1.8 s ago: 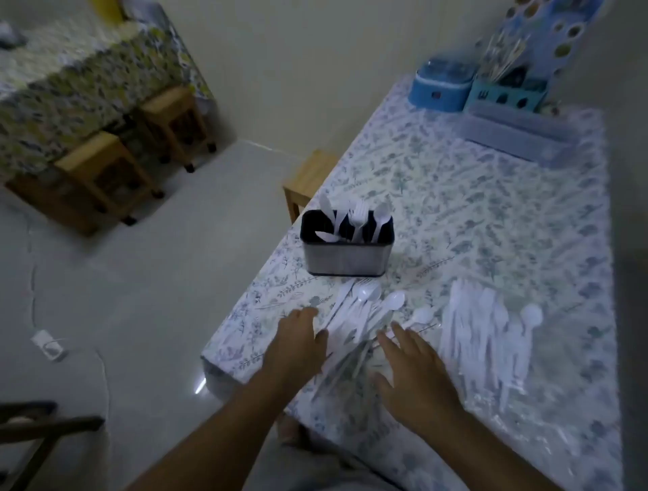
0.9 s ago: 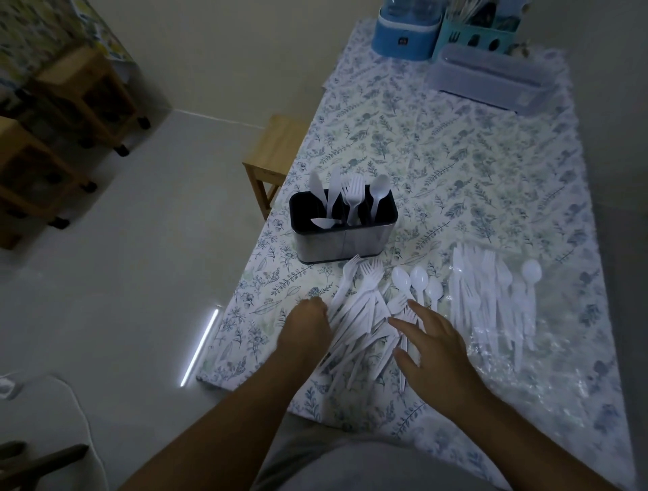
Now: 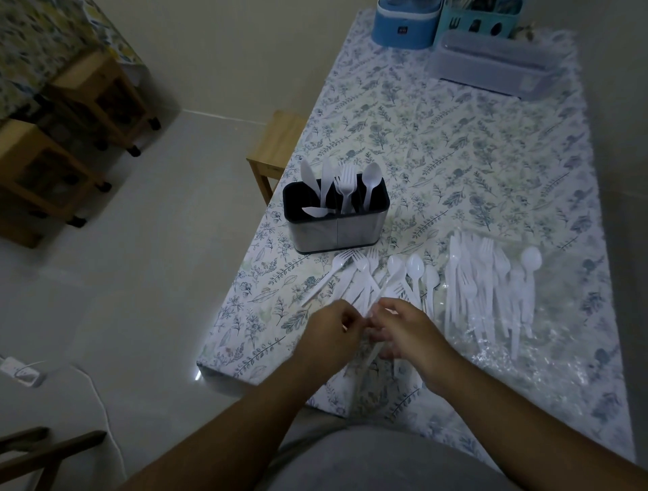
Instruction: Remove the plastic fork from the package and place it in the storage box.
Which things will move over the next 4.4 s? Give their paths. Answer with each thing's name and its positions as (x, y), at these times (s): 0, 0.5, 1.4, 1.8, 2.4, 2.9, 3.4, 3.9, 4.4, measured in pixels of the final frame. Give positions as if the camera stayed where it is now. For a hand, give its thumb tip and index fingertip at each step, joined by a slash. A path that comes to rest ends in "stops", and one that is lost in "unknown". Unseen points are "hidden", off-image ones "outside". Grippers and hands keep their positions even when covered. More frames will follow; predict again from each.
bunch of white plastic knives: (373, 314) (382, 318) (399, 325) (400, 331) (397, 336) (401, 333) (392, 326) (409, 333) (410, 337)
left hand: (364, 316)/(360, 322) (330, 298)/(323, 298) (327, 313)/(329, 316) (336, 310)/(332, 308) (331, 331)/(329, 323) (371, 339)/(364, 329) (376, 343)/(379, 337) (353, 325)/(345, 317) (353, 332)/(350, 334)
right hand: (374, 310)/(372, 304) (390, 317)/(386, 307) (385, 320)/(378, 319) (391, 327)/(384, 325) (391, 341)/(380, 327) (382, 330)/(377, 325) (384, 319)/(375, 321) (393, 328)/(391, 334) (398, 335)/(389, 329)

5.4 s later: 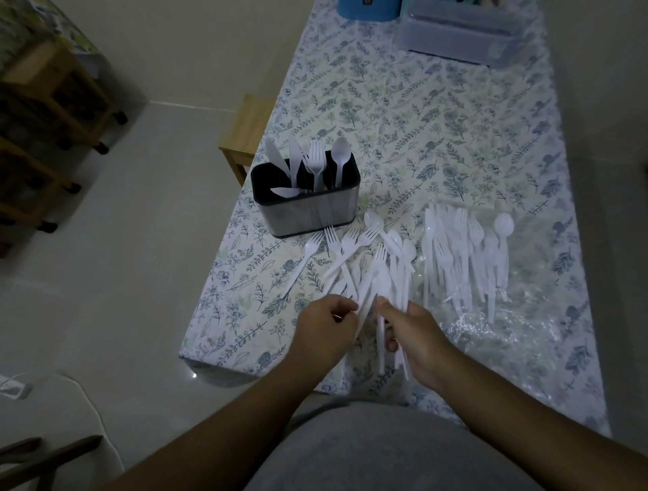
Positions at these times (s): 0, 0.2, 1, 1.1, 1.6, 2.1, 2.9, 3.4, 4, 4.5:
bunch of white plastic knives: (395, 316) (396, 317) (385, 317) (392, 314) (391, 315) (395, 315) (398, 314) (396, 307) (427, 310) (426, 313)
left hand: (348, 315)/(356, 306) (324, 328)/(311, 311) (365, 326)/(364, 331) (364, 327)/(361, 331) (344, 310)/(337, 307) (339, 320)/(333, 319) (340, 322)/(339, 327) (350, 280)/(350, 267) (370, 307)/(374, 280) (348, 301)/(340, 303)
right hand: (377, 297)/(373, 309) (383, 300)/(376, 312) (361, 310)/(361, 323) (370, 299)/(372, 313) (375, 295)/(371, 308) (379, 308)/(374, 310) (370, 308)/(378, 312) (379, 297)/(375, 310) (437, 283)/(407, 298) (417, 304)/(407, 306)

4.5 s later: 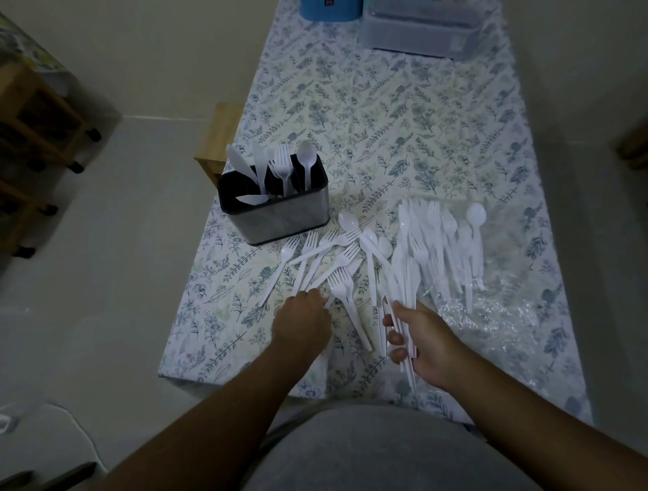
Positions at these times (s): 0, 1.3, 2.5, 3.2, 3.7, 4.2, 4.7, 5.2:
bunch of white plastic knives: (403, 309) (416, 306) (390, 240) (319, 258) (242, 133) (256, 160) (253, 178) (253, 178)
left hand: (326, 304)/(318, 306) (376, 308)/(375, 263) (340, 263)/(365, 260) (308, 259)/(324, 264) (223, 142)/(235, 135) (239, 168)/(239, 185) (229, 197)/(227, 188) (307, 297)/(311, 301)
right hand: (393, 301)/(384, 303) (391, 310)/(393, 311) (361, 232)/(360, 238) (319, 252)/(299, 259) (239, 143)/(235, 145) (260, 171)/(262, 182) (290, 198)/(285, 184) (322, 281)/(318, 275)

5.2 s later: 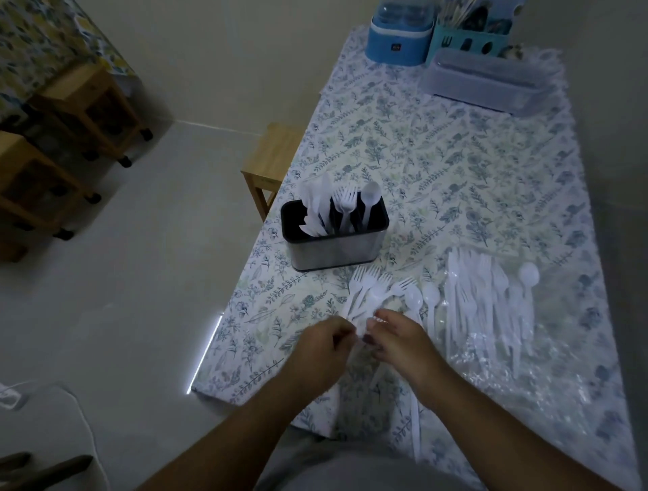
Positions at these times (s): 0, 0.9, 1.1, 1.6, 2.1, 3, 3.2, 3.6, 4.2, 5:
bunch of white plastic forks: (367, 314) (393, 331) (398, 338) (408, 342) (413, 339) (414, 340) (397, 333) (403, 361) (399, 364) (407, 371)
left hand: (354, 336)/(357, 340) (385, 328)/(390, 317) (384, 333)/(402, 325) (395, 330)/(415, 328) (402, 318)/(422, 322) (373, 283)/(373, 282) (391, 315)/(391, 311) (367, 338)/(363, 331) (388, 357)/(393, 340) (353, 348)/(356, 340)
right hand: (371, 322)/(367, 315) (393, 332)/(394, 322) (399, 333)/(398, 328) (409, 335)/(410, 330) (416, 327)/(406, 321) (408, 328)/(409, 324) (395, 326)/(399, 321) (396, 351)/(402, 345) (395, 353)/(398, 348) (399, 362)/(407, 353)

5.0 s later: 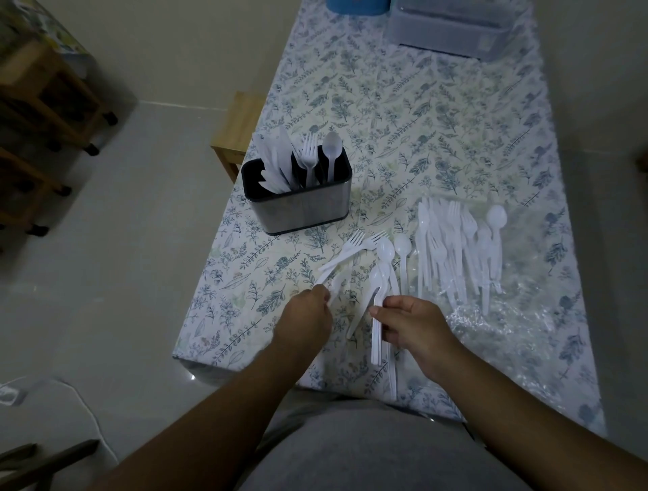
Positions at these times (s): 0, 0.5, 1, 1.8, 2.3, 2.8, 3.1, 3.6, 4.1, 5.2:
bunch of white plastic forks: (378, 316) (372, 310) (377, 313) (384, 313) (397, 312) (403, 309) (405, 331) (421, 342) (394, 306) (312, 136)
left hand: (327, 302)/(330, 295) (360, 308)/(369, 292) (322, 279)/(320, 276) (378, 338)/(379, 317) (365, 257)/(362, 250) (386, 302)/(391, 281) (391, 329)/(418, 310) (396, 319)/(390, 326) (403, 304)/(393, 308) (301, 141)/(310, 125)
right hand: (371, 308)/(378, 300) (368, 304)/(370, 297) (371, 304)/(381, 296) (376, 307)/(385, 300) (391, 308)/(391, 300) (399, 303)/(399, 294) (399, 325)/(400, 315) (413, 340)/(415, 327) (391, 320)/(390, 313) (311, 143)/(306, 126)

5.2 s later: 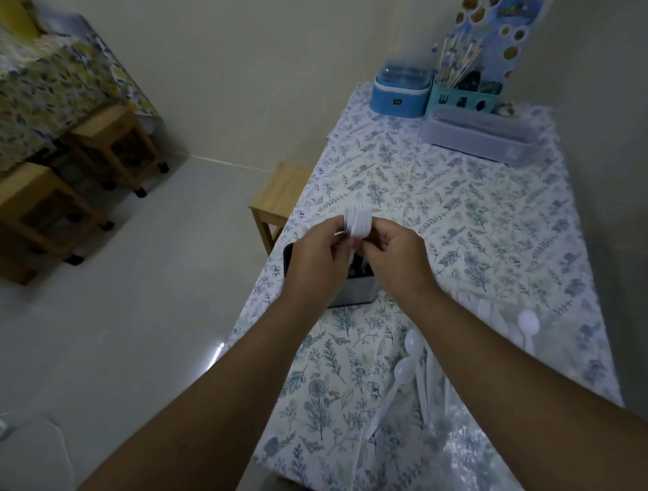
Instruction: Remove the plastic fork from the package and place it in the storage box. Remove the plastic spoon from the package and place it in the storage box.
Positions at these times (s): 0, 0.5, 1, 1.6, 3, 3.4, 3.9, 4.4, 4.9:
bunch of white plastic forks: (356, 235) (345, 250) stops
bunch of white plastic spoons: (413, 380) (413, 380) (436, 379) (477, 412) (413, 363) (395, 234) (374, 251) stops
clear plastic cutlery package: (486, 370) (486, 370) (486, 370) (486, 370) (486, 370) (486, 370) (486, 370) (495, 386) (511, 372)
left hand: (346, 239)/(356, 226) (385, 325)/(385, 314) (418, 409)/(413, 424) (428, 348)/(427, 361) (404, 359)/(419, 363) (394, 221)/(406, 210) (417, 292)/(424, 268) (459, 469)/(466, 418) (424, 460)/(431, 409)
right hand: (355, 241)/(352, 225) (412, 299)/(410, 281) (434, 389)/(428, 385) (456, 391)/(447, 385) (417, 370)/(412, 343) (399, 235)/(407, 211) (422, 296)/(422, 274) outside/(497, 456) (448, 459)/(459, 423)

